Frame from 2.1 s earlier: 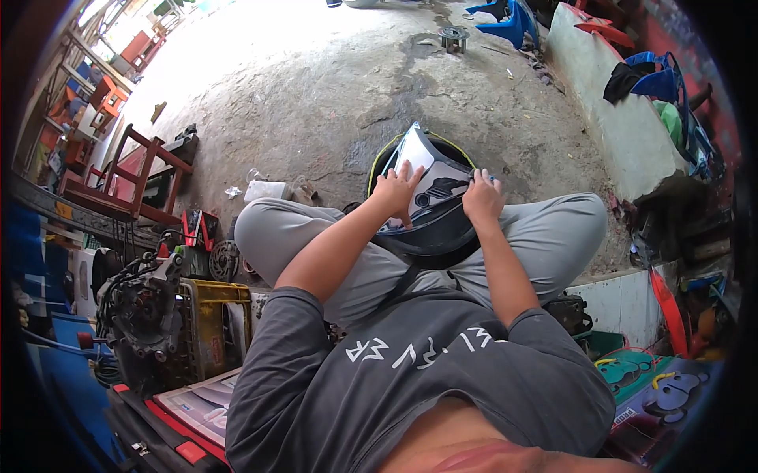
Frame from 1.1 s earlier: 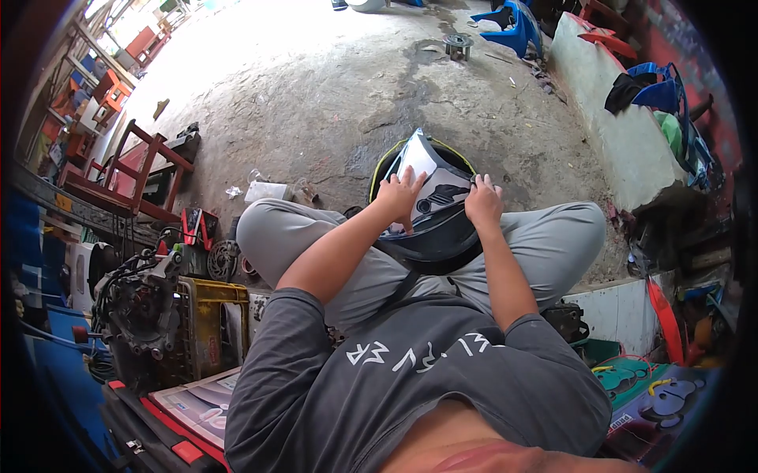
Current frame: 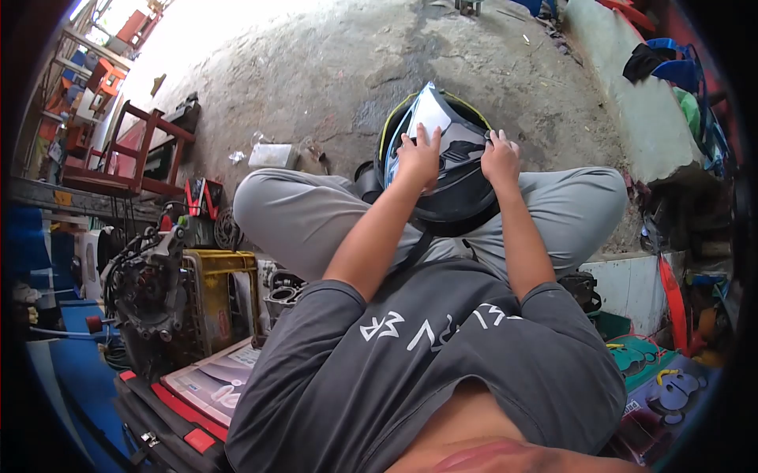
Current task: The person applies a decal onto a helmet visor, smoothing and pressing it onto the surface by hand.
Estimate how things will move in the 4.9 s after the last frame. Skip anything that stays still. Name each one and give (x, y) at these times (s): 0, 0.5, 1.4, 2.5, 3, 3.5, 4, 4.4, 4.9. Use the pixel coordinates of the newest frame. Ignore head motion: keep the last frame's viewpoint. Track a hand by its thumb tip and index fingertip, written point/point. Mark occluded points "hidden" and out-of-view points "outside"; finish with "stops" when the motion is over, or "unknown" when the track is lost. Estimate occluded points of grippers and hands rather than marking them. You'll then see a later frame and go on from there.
left hand: (432, 192)/(436, 128) (462, 178)/(434, 132) unknown

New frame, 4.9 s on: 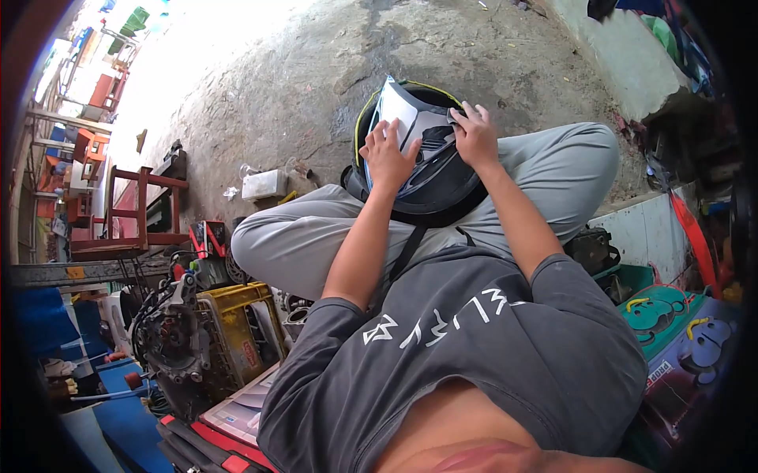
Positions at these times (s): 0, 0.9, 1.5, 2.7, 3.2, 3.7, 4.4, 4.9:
left hand: (418, 142)/(394, 121) (419, 142)/(395, 121) (401, 159)/(378, 126) (389, 199)/(382, 150) (389, 193)/(382, 149) (390, 188)/(383, 147) stops
right hand: (458, 122)/(456, 108) (429, 129)/(434, 106) (428, 127)/(432, 107) (418, 153)/(418, 137) (419, 155)/(408, 141) (426, 143)/(415, 129) stops

